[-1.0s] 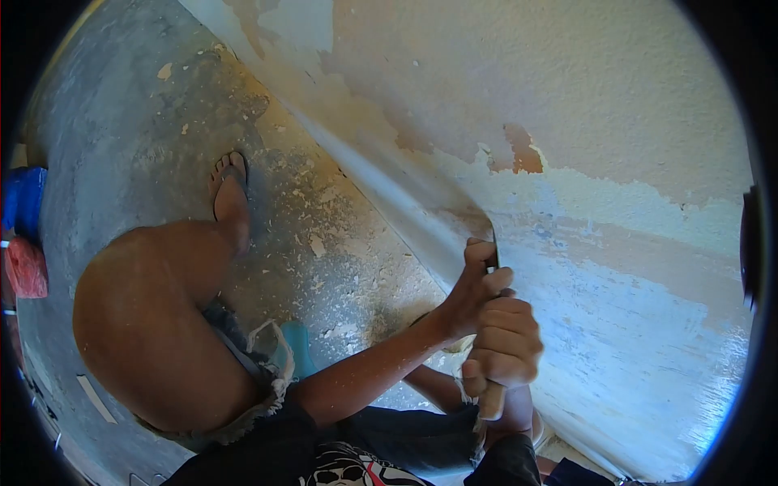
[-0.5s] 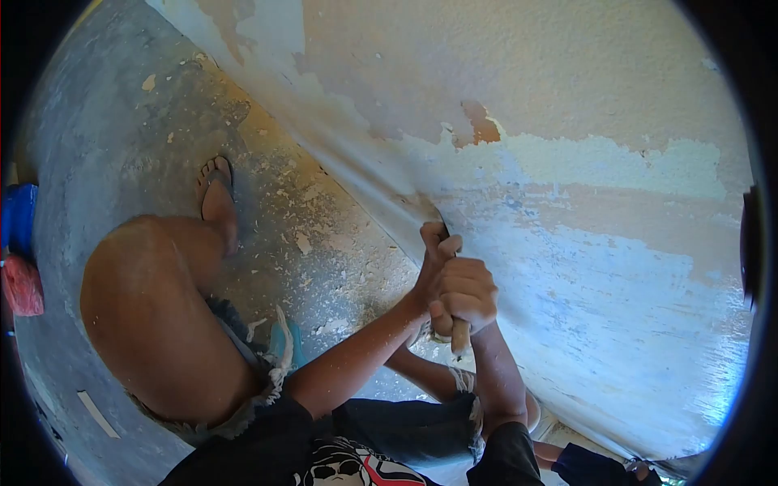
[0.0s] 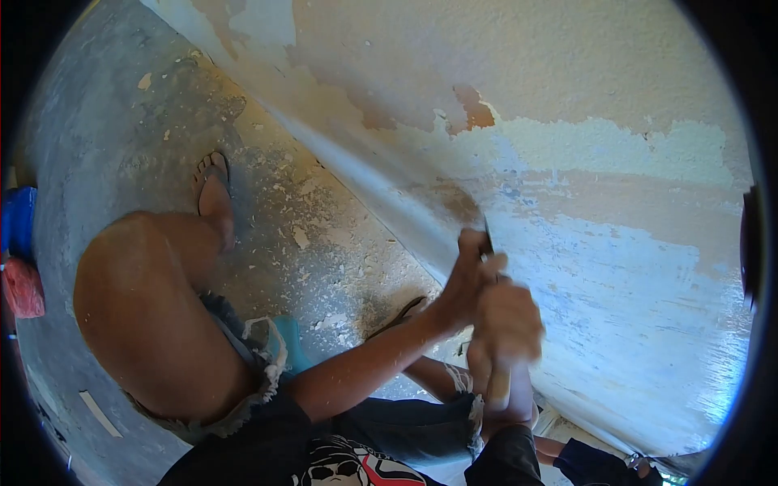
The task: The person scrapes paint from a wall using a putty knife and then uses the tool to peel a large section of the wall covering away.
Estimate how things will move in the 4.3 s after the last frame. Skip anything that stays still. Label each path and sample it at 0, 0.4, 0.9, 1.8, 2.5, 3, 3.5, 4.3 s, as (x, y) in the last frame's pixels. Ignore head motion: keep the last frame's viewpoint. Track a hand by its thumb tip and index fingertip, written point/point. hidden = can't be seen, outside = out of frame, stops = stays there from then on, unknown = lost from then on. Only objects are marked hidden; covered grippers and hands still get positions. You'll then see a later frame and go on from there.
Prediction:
wooden-handled putty knife: (495, 309) (475, 304) (498, 311) (464, 280) (478, 306) (449, 293) (440, 299) (430, 274)
left hand: (504, 272)/(497, 249) (504, 275)/(502, 263) (509, 284)/(507, 271) (486, 280)/(483, 260) (487, 277)/(483, 266) (462, 264)/(455, 255) (448, 254)/(445, 247) (449, 248)/(446, 249)
right hand: (471, 325)/(486, 338) (451, 341)/(476, 345) (469, 349)/(489, 353) (446, 316)/(466, 324) (447, 311)/(468, 321) (419, 302)/(439, 309) (406, 314)/(432, 313) (408, 293)/(433, 298)

